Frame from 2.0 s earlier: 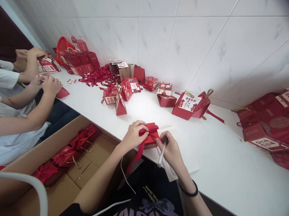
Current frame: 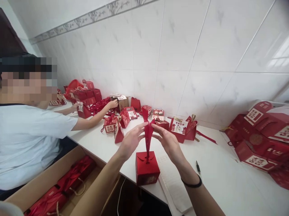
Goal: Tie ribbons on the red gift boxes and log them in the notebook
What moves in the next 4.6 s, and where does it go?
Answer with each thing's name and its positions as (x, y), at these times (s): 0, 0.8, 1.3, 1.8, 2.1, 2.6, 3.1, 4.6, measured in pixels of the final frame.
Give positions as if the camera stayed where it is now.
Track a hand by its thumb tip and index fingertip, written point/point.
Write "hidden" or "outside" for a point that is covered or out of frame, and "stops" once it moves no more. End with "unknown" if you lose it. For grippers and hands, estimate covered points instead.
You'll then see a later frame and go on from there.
small red gift box: (147, 168) (146, 169) (147, 164) (146, 165) (148, 163) (148, 165) (149, 169) (150, 174)
red satin ribbon: (148, 138) (146, 170) (145, 164) (145, 161) (146, 161) (146, 161) (147, 162) (150, 165)
left hand: (137, 127)/(146, 126) (143, 167)/(144, 165) (142, 157)/(145, 161) (143, 157)/(145, 159) (142, 158)/(145, 159) (143, 158)/(146, 158) (147, 160)/(149, 162) (149, 164)/(147, 165)
right hand: (165, 129)/(153, 127) (147, 160)/(145, 165) (149, 157)/(146, 158) (148, 158)/(147, 158) (150, 158)/(149, 158) (151, 158)/(149, 157) (153, 161)/(152, 163) (152, 169)/(153, 169)

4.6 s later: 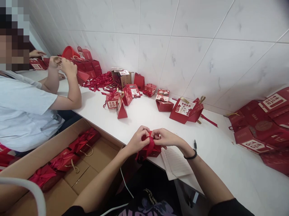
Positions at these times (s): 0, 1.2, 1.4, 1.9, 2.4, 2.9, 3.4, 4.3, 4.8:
red satin ribbon: (150, 140) (157, 138) (158, 140) (158, 143) (155, 139) (154, 140) (154, 139) (159, 124) (158, 109)
left hand: (150, 138)/(148, 140) (126, 127)/(124, 137) (127, 129)/(123, 140) (130, 123)/(128, 130) (120, 108)/(120, 113) (127, 119)/(125, 126) (126, 125)/(125, 125) (150, 111)/(148, 111) (157, 112)/(158, 112)
right hand: (153, 143)/(153, 143) (191, 131)/(187, 133) (212, 142)/(210, 140) (219, 174)/(209, 170) (187, 134)/(188, 138) (185, 138)/(182, 136) (203, 132)/(195, 126) (168, 105)/(165, 115) (160, 112)/(164, 108)

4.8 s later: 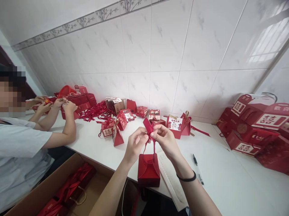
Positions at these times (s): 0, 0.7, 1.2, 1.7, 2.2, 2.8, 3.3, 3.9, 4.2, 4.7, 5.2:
red satin ribbon: (149, 131) (146, 137) (150, 146) (151, 152) (152, 149) (149, 140) (150, 158) (151, 162) stops
left hand: (149, 134)/(150, 134) (147, 129)/(147, 131) (151, 139)/(152, 140) (149, 147)/(155, 150) (150, 148)/(154, 149) (144, 141)/(146, 139) (128, 153)/(126, 154) (137, 164)/(137, 159) (142, 163)/(138, 170) (140, 162)/(133, 168) (137, 160)/(132, 167)
right hand: (150, 134)/(154, 130) (154, 138)/(150, 140) (151, 142)/(154, 140) (152, 143)/(152, 136) (153, 137)/(155, 129) (154, 132)/(161, 128) (184, 150)/(197, 148) (165, 161)/(166, 161) (158, 160)/(164, 170) (162, 164)/(167, 171) (161, 161)/(162, 167)

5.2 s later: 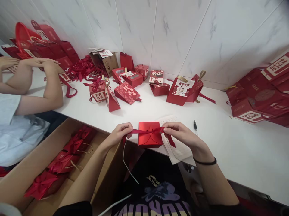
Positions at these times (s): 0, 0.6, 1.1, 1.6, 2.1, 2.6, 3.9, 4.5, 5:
red satin ribbon: (149, 131) (144, 128) (148, 126) (147, 129) (148, 129) (148, 131) stops
left hand: (134, 128)/(129, 134) (139, 131)/(140, 132) (148, 126)/(148, 127) (147, 123)/(145, 125) (148, 132)/(148, 133) (147, 125)/(148, 133) (141, 131)/(140, 135) (140, 129)/(137, 136) (139, 131)/(137, 138)
right hand: (162, 130)/(163, 136) (151, 128)/(145, 129) (149, 128)/(146, 129) (149, 128)/(154, 126) (151, 128)/(153, 127) (153, 127)/(152, 128) (156, 133)/(161, 141) (160, 128)/(165, 137) (162, 130)/(166, 137)

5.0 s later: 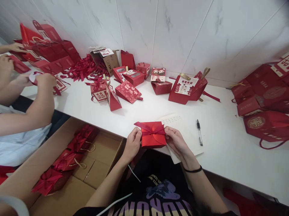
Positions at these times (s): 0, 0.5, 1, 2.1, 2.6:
small red gift box: (153, 134) (156, 138) (155, 136) (154, 135) (142, 131)
red satin ribbon: (152, 131) (156, 133) (154, 130) (154, 129) (143, 126)
left hand: (141, 130)/(138, 138) (151, 133)/(151, 132) (151, 132)/(152, 133) (152, 131)/(157, 129) (136, 141)/(128, 114)
right hand: (164, 129)/(168, 136) (144, 123)/(142, 123) (150, 113)/(150, 117) (159, 115)/(159, 116) (179, 130)/(174, 130)

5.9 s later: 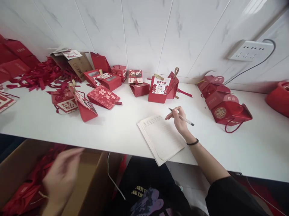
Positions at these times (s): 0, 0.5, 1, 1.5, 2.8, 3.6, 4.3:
black and clear pen: (182, 117) (183, 108) (173, 106) (171, 109) (169, 111) (183, 109) (189, 116)
lined paper notebook: (162, 138) (160, 141) (161, 146) (161, 149) (162, 150) (158, 134) (161, 136)
right hand: (174, 109)/(175, 112) (166, 109)/(170, 113) (162, 113)/(168, 118) (163, 116)/(170, 120) (162, 117)/(168, 121) (166, 108)/(169, 116) (171, 108)/(166, 114)

